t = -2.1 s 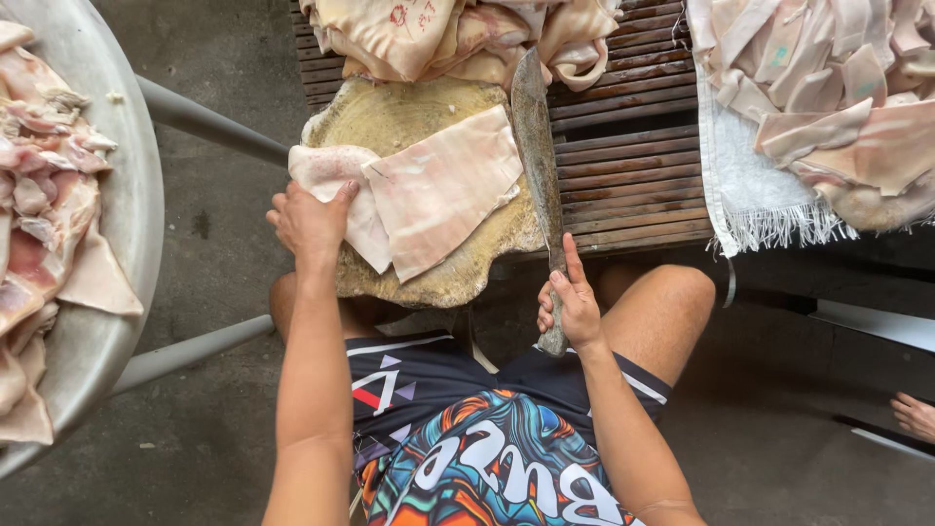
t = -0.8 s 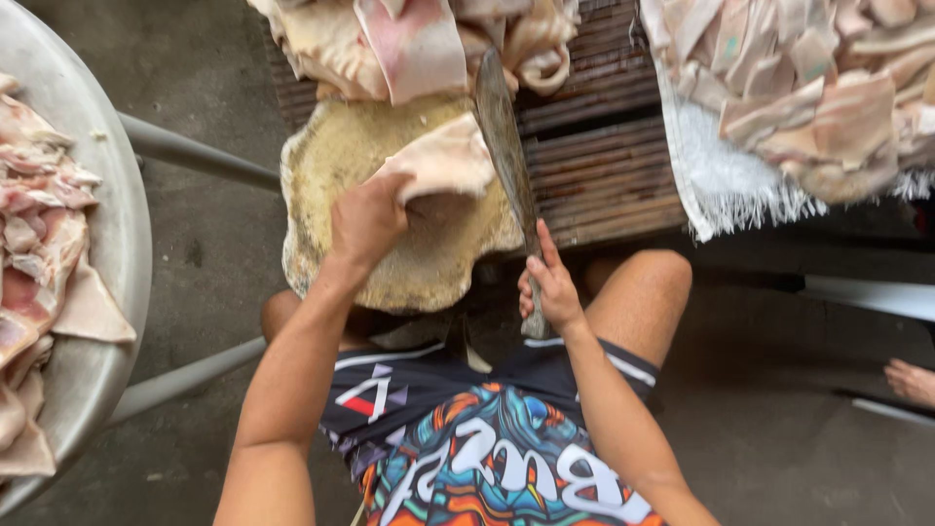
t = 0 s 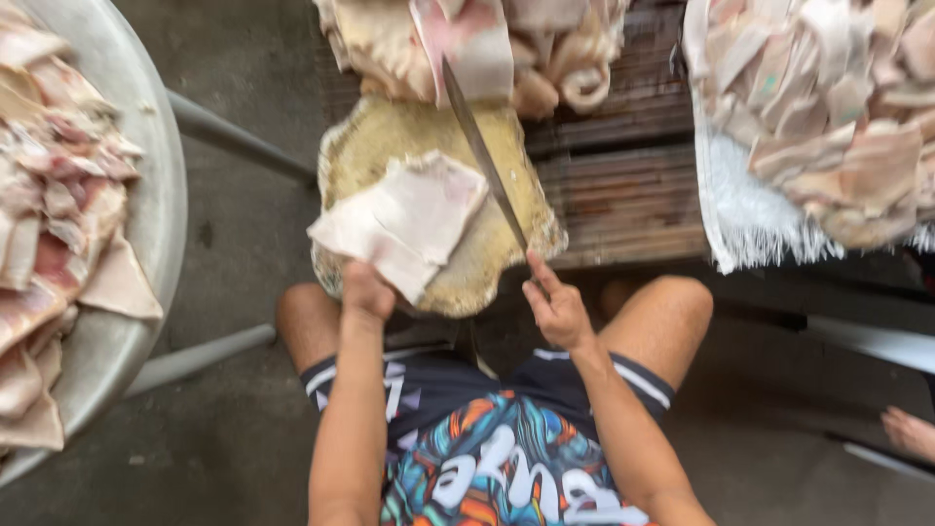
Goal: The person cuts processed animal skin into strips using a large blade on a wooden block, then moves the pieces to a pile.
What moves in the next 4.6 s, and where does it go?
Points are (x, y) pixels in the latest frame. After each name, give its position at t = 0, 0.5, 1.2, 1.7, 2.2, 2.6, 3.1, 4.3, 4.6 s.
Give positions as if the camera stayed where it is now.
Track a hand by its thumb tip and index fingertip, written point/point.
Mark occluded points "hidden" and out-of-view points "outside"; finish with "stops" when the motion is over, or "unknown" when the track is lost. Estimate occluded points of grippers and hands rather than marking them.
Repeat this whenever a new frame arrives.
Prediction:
large steel knife: (492, 178) (466, 188) (528, 159) (506, 177) (454, 180) (455, 202) (485, 185) (456, 224) (462, 185)
pale rectangular piece of skin: (406, 219) (411, 233) (417, 223) (420, 225) (421, 227) (427, 226) (430, 229) (423, 236) (406, 222)
left hand: (371, 237)/(373, 219) (377, 237)/(378, 223) (380, 228)/(376, 208) (395, 230)/(396, 212) (381, 217)/(381, 203) (383, 221)/(383, 204) (390, 214)/(392, 198) (380, 223)/(373, 209) (372, 219)/(363, 198)
right hand: (529, 286)/(532, 247) (519, 306)/(520, 267) (529, 326)/(537, 302) (528, 295)/(532, 254) (505, 307)/(506, 259) (500, 311)/(494, 277) (515, 299)/(518, 256) (498, 311)/(499, 270) (510, 315)/(511, 271)

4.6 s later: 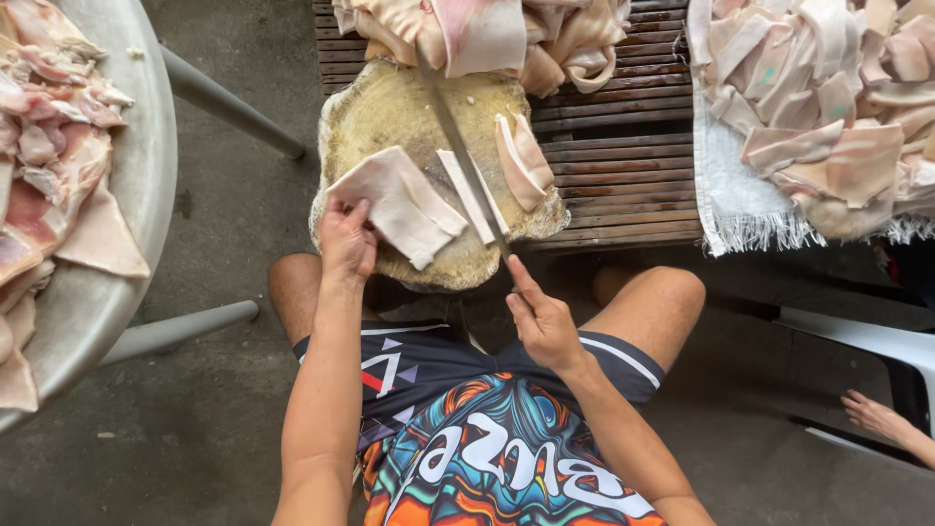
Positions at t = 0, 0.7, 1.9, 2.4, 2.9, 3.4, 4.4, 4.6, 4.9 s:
large steel knife: (467, 168) (442, 167) (418, 198) (430, 197) (563, 152) (620, 168) (556, 163) (551, 167) (516, 174)
pale rectangular piece of skin: (405, 205) (435, 211) (450, 200) (456, 199) (480, 205) (499, 218) (448, 167) (429, 174) (434, 172)
left hand: (370, 200)/(360, 178) (394, 193)/(392, 192) (383, 202)/(385, 206) (426, 199)/(425, 203) (450, 271)/(511, 197) (470, 245)/(555, 196) (469, 200)/(460, 170) (457, 191)/(440, 169) (461, 198)/(446, 175)
right hand: (511, 303)/(513, 259) (500, 302)/(499, 254) (466, 305)/(462, 264) (475, 301)/(473, 261) (568, 281)/(588, 238) (610, 266)/(630, 231) (552, 273)/(571, 221) (547, 277)/(563, 226) (534, 283)/(540, 233)

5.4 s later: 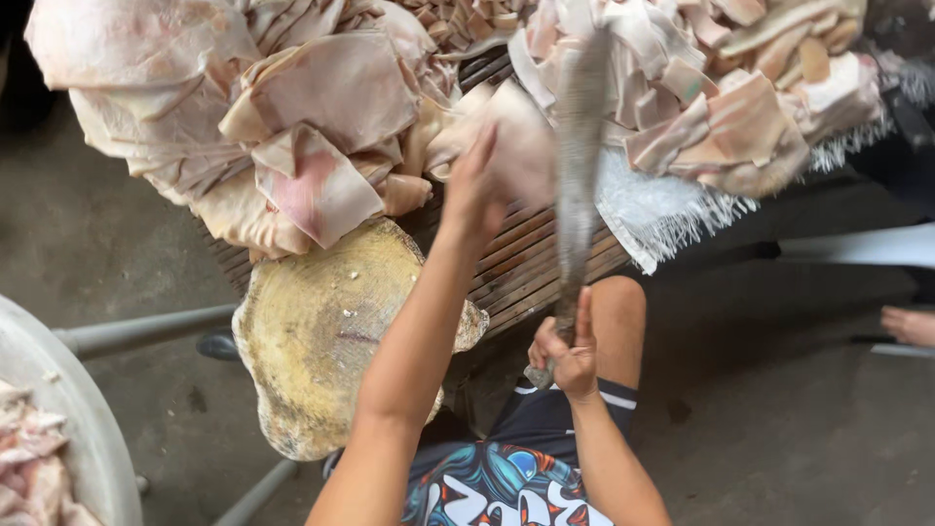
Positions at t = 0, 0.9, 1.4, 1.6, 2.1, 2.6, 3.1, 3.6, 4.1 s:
large steel knife: (577, 197) (448, 261) (436, 280) (416, 293) (363, 341) (366, 348) (347, 317) (329, 350) (378, 360)
pale rectangular piece of skin: (511, 143) (568, 97) stops
piece of skin with a pink patch: (316, 186) (327, 202) (355, 337) (360, 357) (363, 361) (364, 357) (362, 363) (364, 364) (376, 366)
left hand: (490, 124)/(508, 114) (278, 176)/(278, 164) (297, 357)/(301, 339) (314, 395)/(318, 381) stops
right hand: (546, 341)/(589, 292) (484, 353)/(486, 294) (479, 371)/(479, 314) (478, 388)/(468, 341) (450, 427)/(429, 389) (455, 425)/(428, 404) (465, 434)/(446, 401) (451, 443)/(425, 408) (460, 430)/(438, 398)

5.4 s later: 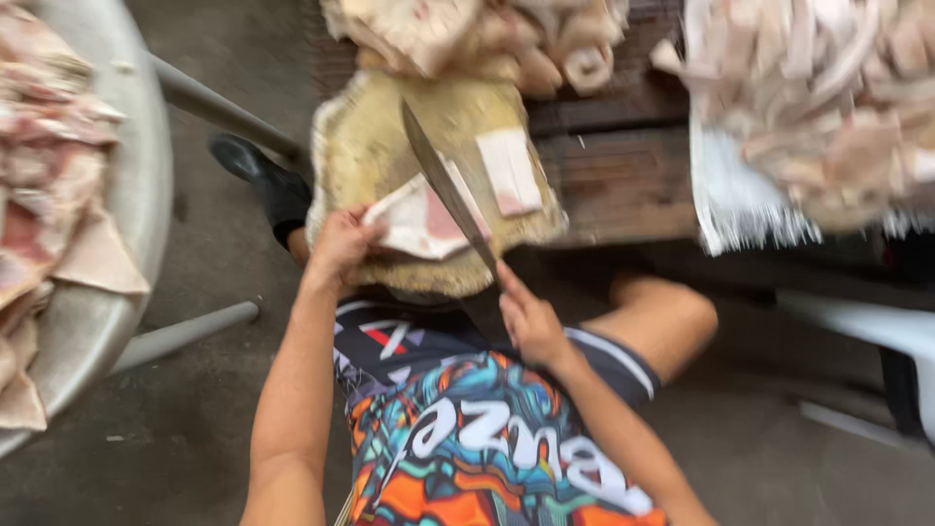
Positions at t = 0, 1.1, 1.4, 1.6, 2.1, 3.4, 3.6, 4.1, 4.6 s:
large steel knife: (457, 207) (428, 228) (455, 220) (447, 189) (430, 179) (455, 213) (422, 224) (411, 207) (417, 237)
piece of skin with a pink patch: (434, 213) (433, 223) (460, 219) (461, 207) (460, 201) (479, 193) stops
left hand: (386, 233)/(392, 221) (383, 233)/(380, 229) (388, 226)/(389, 217) (393, 223)/(393, 206) (380, 220)/(378, 212) (386, 258)/(373, 244) (378, 224)/(375, 213) stops
right hand: (505, 307)/(502, 271) (487, 323)/(476, 288) (513, 303)/(506, 268) (509, 313)/(505, 275) (524, 345)/(520, 305) (510, 317)/(511, 276) (496, 332)/(492, 295) (504, 348)/(499, 307) (490, 331)/(472, 301)

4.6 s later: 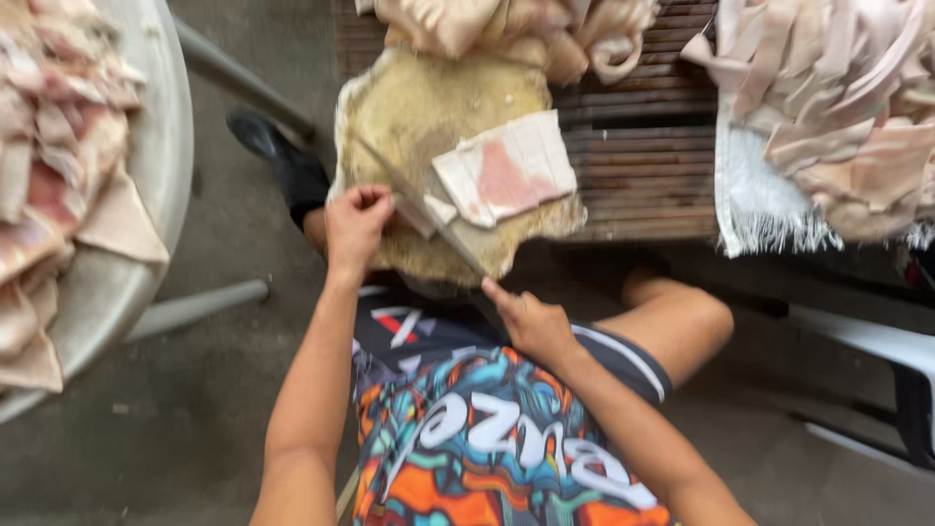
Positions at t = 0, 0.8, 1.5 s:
left hand: (399, 203)/(396, 199) (418, 224)/(417, 210) (410, 213)/(403, 200)
right hand: (500, 323)/(486, 292) (484, 311)/(481, 268) (485, 301)/(484, 256)

